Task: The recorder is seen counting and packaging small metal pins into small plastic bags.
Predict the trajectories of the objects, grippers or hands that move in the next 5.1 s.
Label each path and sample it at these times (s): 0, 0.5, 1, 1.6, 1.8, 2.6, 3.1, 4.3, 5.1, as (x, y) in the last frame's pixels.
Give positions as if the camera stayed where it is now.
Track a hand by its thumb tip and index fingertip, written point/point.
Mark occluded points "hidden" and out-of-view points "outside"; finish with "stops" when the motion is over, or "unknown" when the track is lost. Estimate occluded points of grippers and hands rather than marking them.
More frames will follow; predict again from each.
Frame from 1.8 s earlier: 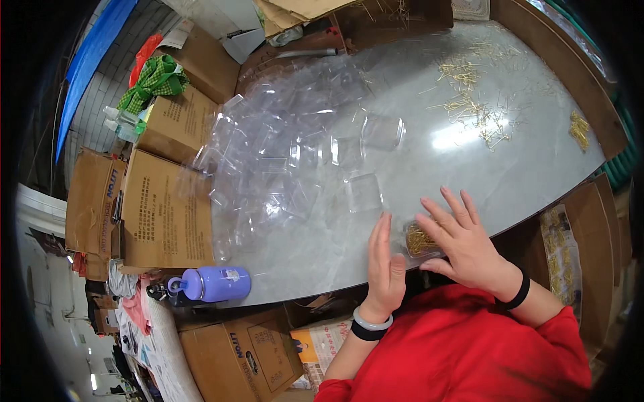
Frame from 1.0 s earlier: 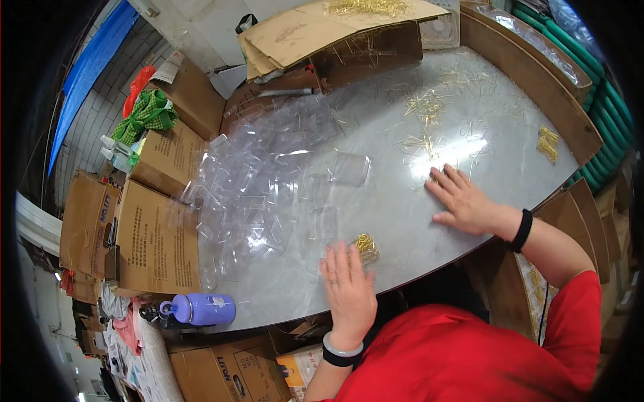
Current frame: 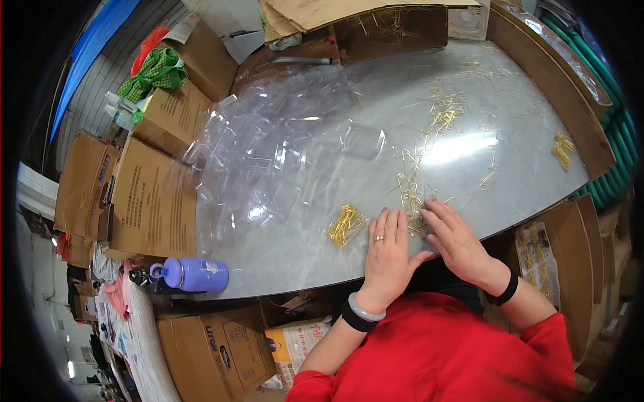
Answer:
bunch of loose gold pins: (412, 201) (409, 195) (417, 196) (420, 224) (417, 226) (417, 217) (415, 219) (406, 228) (414, 226)
left hand: (424, 251)/(402, 212) (427, 241)/(410, 205) (424, 237)/(412, 207) (413, 237)/(403, 206) (409, 229)/(399, 197) (399, 216)/(398, 198) (392, 209)/(393, 198) (390, 252)/(385, 240) (414, 248)/(403, 209)
right hand: (434, 238)/(427, 211) (444, 210)/(428, 199) (431, 181)/(426, 161) (436, 223)/(429, 198) (432, 224)/(426, 204) (432, 203)/(432, 187) (430, 201)/(431, 187) (417, 237)/(410, 209) (423, 242)/(412, 206)

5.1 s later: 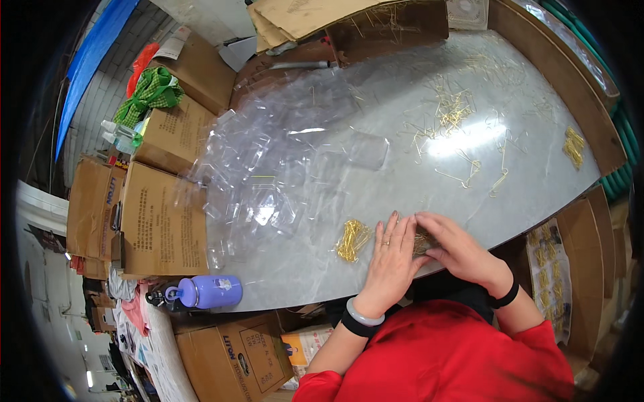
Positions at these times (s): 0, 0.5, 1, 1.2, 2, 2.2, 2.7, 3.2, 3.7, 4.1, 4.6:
bunch of loose gold pins: (422, 241) (427, 240) (411, 246) (404, 249) (400, 254) (399, 257) (415, 249) (407, 250) (413, 250) (404, 254) (394, 259)
left hand: (423, 257)/(412, 219) (419, 256)/(411, 222) (414, 259)/(399, 219) (408, 269)/(390, 230) (402, 267)/(393, 248) (402, 270)/(389, 246) (413, 266)/(404, 234) (406, 261)/(404, 239) (404, 260)/(403, 238) (402, 262)/(401, 240) (393, 277)/(379, 261)
right hand: (433, 252)/(420, 217) (442, 239)/(443, 205) (429, 254)/(410, 225) (423, 257)/(411, 233) (413, 263)/(400, 242) (421, 261)/(405, 248) (427, 262)/(422, 230) (422, 251)/(409, 222) (434, 256)/(431, 249) (418, 259)/(407, 239) (419, 262)/(405, 241)

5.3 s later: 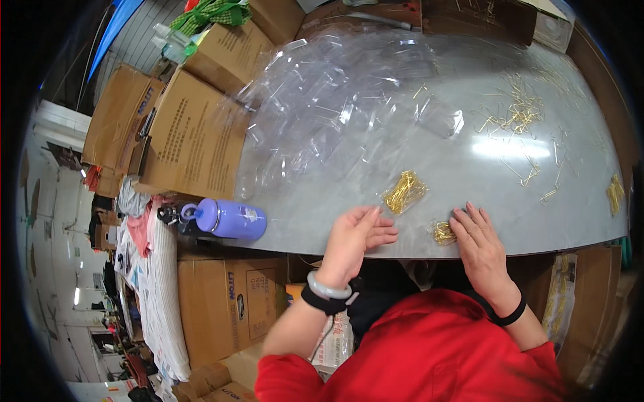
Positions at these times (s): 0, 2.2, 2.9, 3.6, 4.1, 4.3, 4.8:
small clear plastic box of gold pins: (404, 192) (444, 238) (451, 228) (457, 231) (456, 230) (456, 232) (451, 228)
left hand: (373, 207)/(378, 208) (429, 239)/(429, 243) (442, 246)/(435, 214) (445, 247)/(444, 217) (445, 248)/(442, 218) (443, 246)/(436, 221) (438, 241)/(430, 221)
right hand: (466, 241)/(456, 219) (454, 239)/(454, 234) (450, 263)/(464, 217) (468, 230)/(472, 225) (461, 236)/(465, 231) (469, 237)/(475, 229) (463, 238)/(468, 232)

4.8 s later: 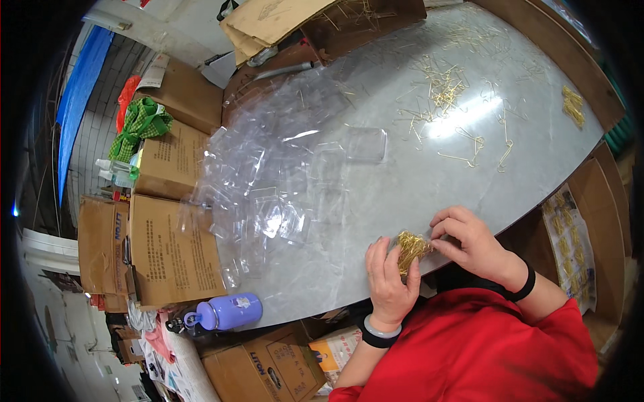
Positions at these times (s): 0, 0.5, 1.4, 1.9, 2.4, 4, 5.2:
small clear plastic box of gold pins: (413, 249) (412, 248) (410, 252) (419, 238) (422, 244) (426, 237) (417, 243)
left hand: (413, 259)/(397, 245) (410, 258)/(400, 243) (345, 292)/(352, 238) (421, 265)/(405, 240) (416, 255)/(398, 229) unknown
right hand: (435, 247)/(437, 240) (430, 252)/(424, 232) (410, 275)/(405, 238) (424, 262)/(419, 218) (428, 261)/(416, 220) (446, 249)/(446, 223) (420, 271)/(413, 233)

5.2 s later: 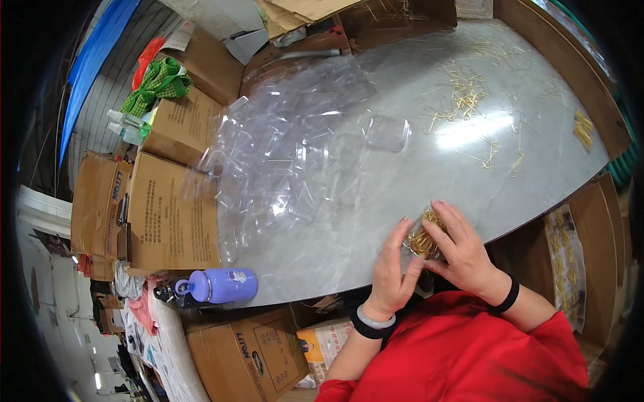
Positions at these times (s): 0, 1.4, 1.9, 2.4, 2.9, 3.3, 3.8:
small clear plastic box of gold pins: (427, 234) (437, 221) (441, 217) (443, 217) (444, 217) (447, 214) (450, 219)
left hand: (416, 254)/(405, 223) (437, 249)/(419, 217) (446, 237)/(427, 203) (436, 235)/(429, 207) (438, 238)/(432, 209) (444, 237)/(435, 209) (446, 249)/(435, 212)
right hand: (425, 263)/(425, 223) (436, 241)/(434, 206) (445, 245)/(447, 193) (461, 222)/(458, 188) (447, 239)/(446, 231) (454, 239)/(452, 228) (469, 221)/(467, 199)

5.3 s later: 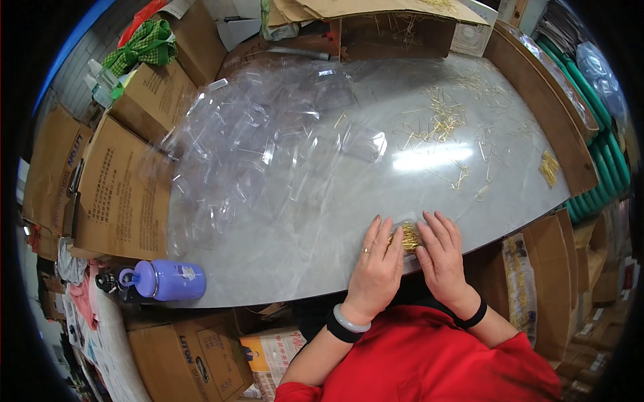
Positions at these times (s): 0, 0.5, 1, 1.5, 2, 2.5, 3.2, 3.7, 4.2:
small clear plastic box of gold pins: (408, 237) (405, 243) (401, 238) (398, 241) (399, 245) (469, 223) (537, 177) (541, 182) (541, 182)
left hand: (400, 253)/(398, 225) (401, 267)/(376, 213) (388, 263)/(367, 213) (393, 258)/(375, 213) (387, 251)/(379, 218) (374, 251)/(356, 215) (368, 253)/(354, 221) (379, 251)/(368, 221) (393, 252)/(382, 224)
right hand: (416, 251)/(420, 224) (395, 255)/(408, 214) (398, 255)/(398, 222) (403, 242)/(398, 218) (398, 268)/(395, 225) (459, 244)/(475, 215) (524, 184)/(540, 171) (467, 164)/(483, 143) (404, 186)/(401, 154)

